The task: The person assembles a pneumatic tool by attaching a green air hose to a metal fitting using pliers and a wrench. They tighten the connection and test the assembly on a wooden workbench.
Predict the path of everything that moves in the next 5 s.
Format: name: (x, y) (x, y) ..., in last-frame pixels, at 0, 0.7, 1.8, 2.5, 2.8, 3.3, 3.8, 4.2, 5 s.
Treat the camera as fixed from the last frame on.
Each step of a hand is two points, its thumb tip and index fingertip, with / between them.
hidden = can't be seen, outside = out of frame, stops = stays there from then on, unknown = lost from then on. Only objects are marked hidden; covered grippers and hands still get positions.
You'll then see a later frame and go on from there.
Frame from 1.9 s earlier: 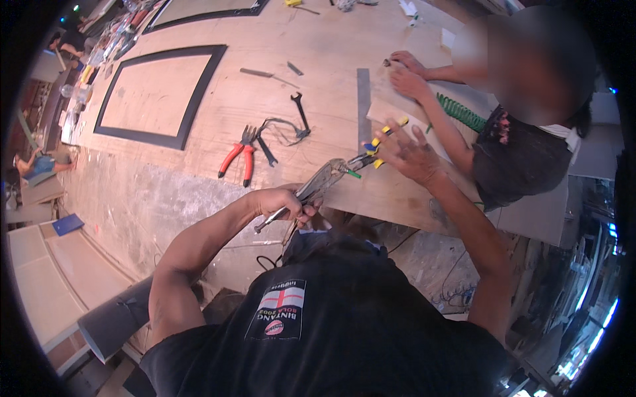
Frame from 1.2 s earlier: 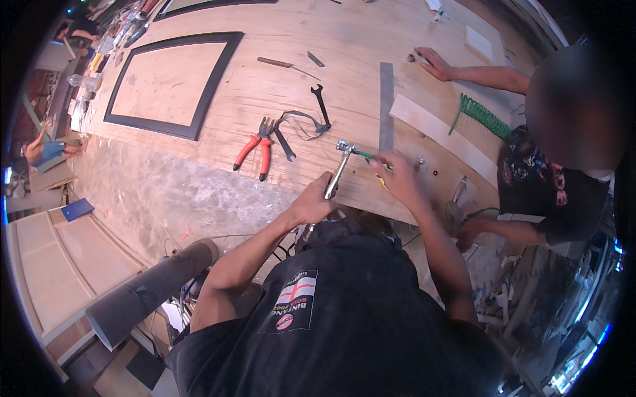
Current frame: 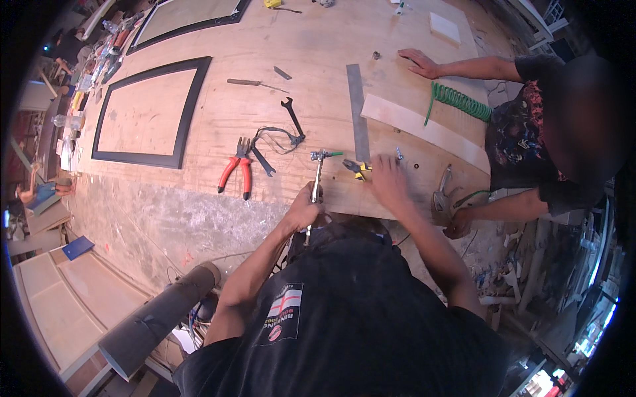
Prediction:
silver locking pliers: (316, 187) (325, 172) (343, 177) (347, 175) (348, 174) (326, 187) (309, 178) (329, 183) (337, 187)
yellow and blue cutting pliers: (360, 170) (374, 167) (368, 169) (364, 168) (367, 168) (383, 164) (373, 166) (377, 181) (377, 181)
metal air hose fitting: (319, 155) (328, 141) (349, 142) (351, 142) (352, 143) (358, 174) (317, 146) (345, 153) (349, 157)
short green hose piece: (336, 154) (347, 139) (372, 140) (373, 141) (375, 141) (372, 184) (335, 151) (345, 155) (364, 162)
left hand: (324, 208)/(323, 192) (332, 201)/(334, 183) (348, 207)/(352, 187) (352, 203)/(354, 185) (352, 205)/(355, 189) (303, 219)/(330, 208) (311, 201)/(315, 189) (321, 208)/(325, 190) (329, 211)/(329, 195)
right hand: (362, 178)/(368, 160) (373, 182)/(369, 171) (362, 185)/(361, 157) (358, 187)/(358, 158) (361, 184)/(358, 161) (390, 163)/(381, 153) (385, 180)/(378, 164) (357, 159)/(351, 165) (358, 166)/(359, 164)

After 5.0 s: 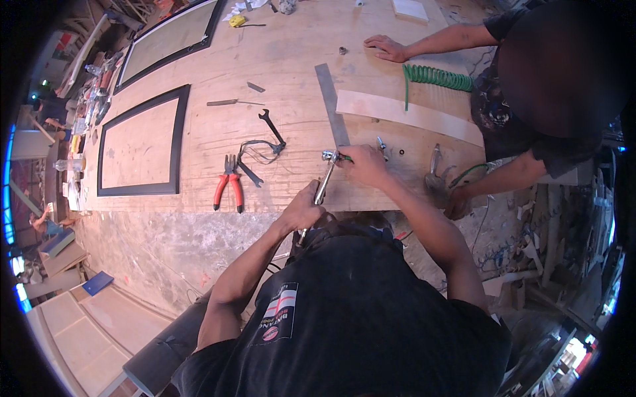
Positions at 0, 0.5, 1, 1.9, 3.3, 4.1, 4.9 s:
right hand: (339, 163)/(341, 160) (342, 171)/(344, 178) (344, 161)/(350, 158) (343, 160)/(343, 161) (339, 164)/(340, 158) (340, 162)/(342, 153) (341, 163)/(340, 164)

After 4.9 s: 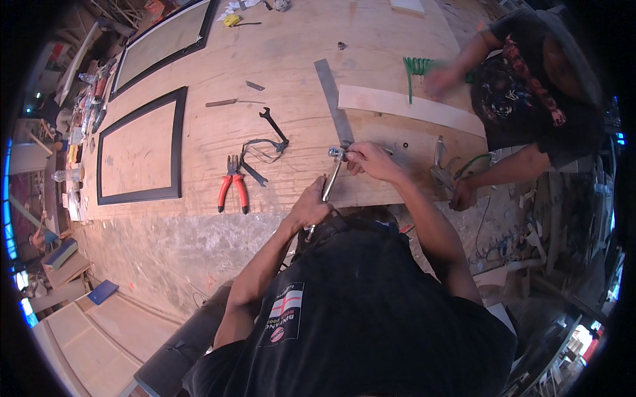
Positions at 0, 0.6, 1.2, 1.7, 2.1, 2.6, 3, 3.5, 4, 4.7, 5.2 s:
silver locking pliers: (330, 184) (332, 182) (332, 182) (333, 183) (326, 180) (312, 159) (310, 150) stops
metal air hose fitting: (337, 153) (339, 151) (338, 151) (341, 152) (333, 148) (351, 140) (354, 144) (359, 150) (353, 139) (379, 150) (372, 142)
short green hose piece: hidden hidden hidden hidden hidden hidden hidden (378, 141) (375, 127) (395, 138) (407, 145)
left hand: (329, 206)/(325, 191) (329, 206)/(327, 190) (328, 207)/(327, 191) (331, 208)/(330, 191) (326, 202)/(327, 185) (317, 171)/(321, 165) (346, 154)/(339, 126) (362, 154)/(361, 146) (364, 143)/(359, 139) (390, 158)/(390, 149) (381, 147)/(381, 142)
right hand: (348, 158)/(347, 159) (350, 158)/(351, 157) (350, 155)/(350, 157) (352, 158)/(352, 155) (346, 156)/(344, 155) (359, 141)/(358, 141) (365, 150)/(364, 148) (376, 149)/(376, 146) (385, 142)/(384, 136) (391, 151)/(392, 156) (403, 149)/(402, 146)

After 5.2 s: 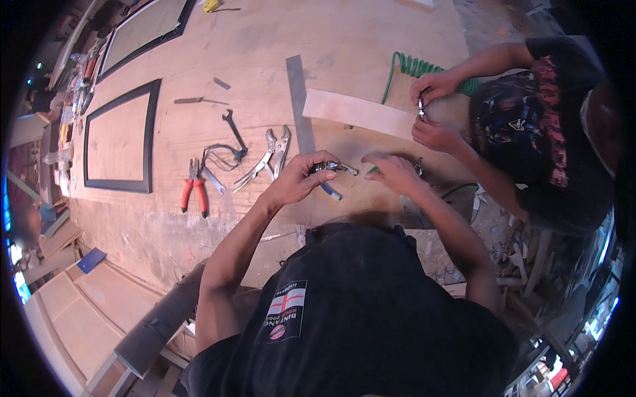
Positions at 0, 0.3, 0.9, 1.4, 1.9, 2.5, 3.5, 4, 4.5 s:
metal air hose fitting: (327, 167) (357, 129) (360, 118) (339, 105) (337, 112) (341, 121) (347, 143) (345, 182) (350, 182)
short green hose piece: (372, 171) (395, 143) stops
green coiled air hose: (429, 70) (429, 70) (423, 67) (430, 71) (441, 98) (448, 110) (443, 115) (434, 134) (430, 134)
left hand: (336, 174)/(339, 166) (368, 126)/(369, 132) (366, 117)/(367, 118) (352, 109)/(349, 103) (354, 117)/(350, 109) (359, 128)/(354, 119) (360, 153)/(352, 137) (349, 189)/(347, 180) (354, 190)/(351, 180)
right hand: (372, 168)/(374, 163) (384, 131)/(381, 119) (391, 100)/(383, 91) (371, 105)/(367, 95) (368, 112)/(367, 105) (370, 124)/(371, 122) (375, 149)/(374, 141) (378, 186)/(377, 177) (380, 186)/(377, 177)

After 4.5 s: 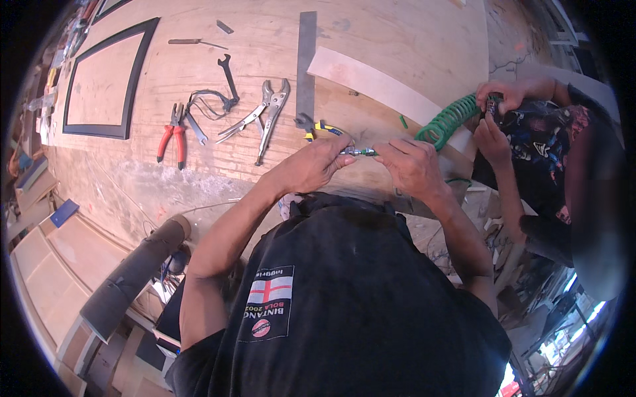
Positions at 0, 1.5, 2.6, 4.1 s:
metal air hose fitting: (350, 151) (350, 216) stops
green coiled air hose: (450, 119) (449, 135) (442, 156) (446, 148)
left hand: (353, 160)/(350, 149) (351, 227)/(341, 216) (351, 221)/(339, 211) (350, 227)/(342, 214)
right hand: (381, 161)/(380, 151) (364, 220)/(371, 214) (362, 214)/(366, 213) (360, 222)/(359, 212)

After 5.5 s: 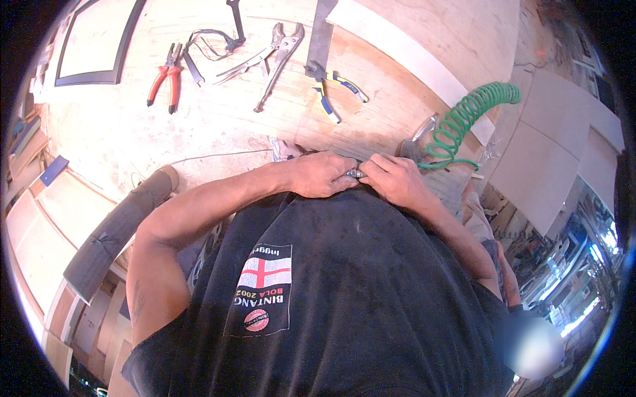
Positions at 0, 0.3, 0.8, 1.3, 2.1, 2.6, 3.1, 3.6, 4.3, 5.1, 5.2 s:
metal air hose fitting: (354, 174) (354, 180) (355, 175) (357, 170) (370, 160) (367, 154) (371, 158) (375, 145) (383, 132) (385, 124) (387, 122)
green coiled air hose: (464, 115) (465, 121) (465, 118) (466, 116) (480, 135) (479, 122) (477, 117) (476, 113) (487, 115) stops
left hand: (353, 183)/(347, 177) (351, 188)/(347, 177) (353, 185)/(349, 172) (361, 181)/(356, 170) (361, 167)/(358, 152) (364, 164)/(361, 149) (367, 167)/(359, 152) (367, 153)/(363, 139) (373, 139)/(367, 124) (379, 128)/(377, 112) (381, 124)/(377, 111)
right hand: (362, 181)/(367, 171) (361, 185)/(368, 180) (361, 185)/(369, 175) (363, 173)/(371, 167) (375, 164)/(380, 165) (376, 160)/(379, 155) (376, 159)/(383, 160) (380, 146)/(388, 152) (388, 133)/(391, 135) (393, 128)/(396, 133) (392, 126)/(395, 132)

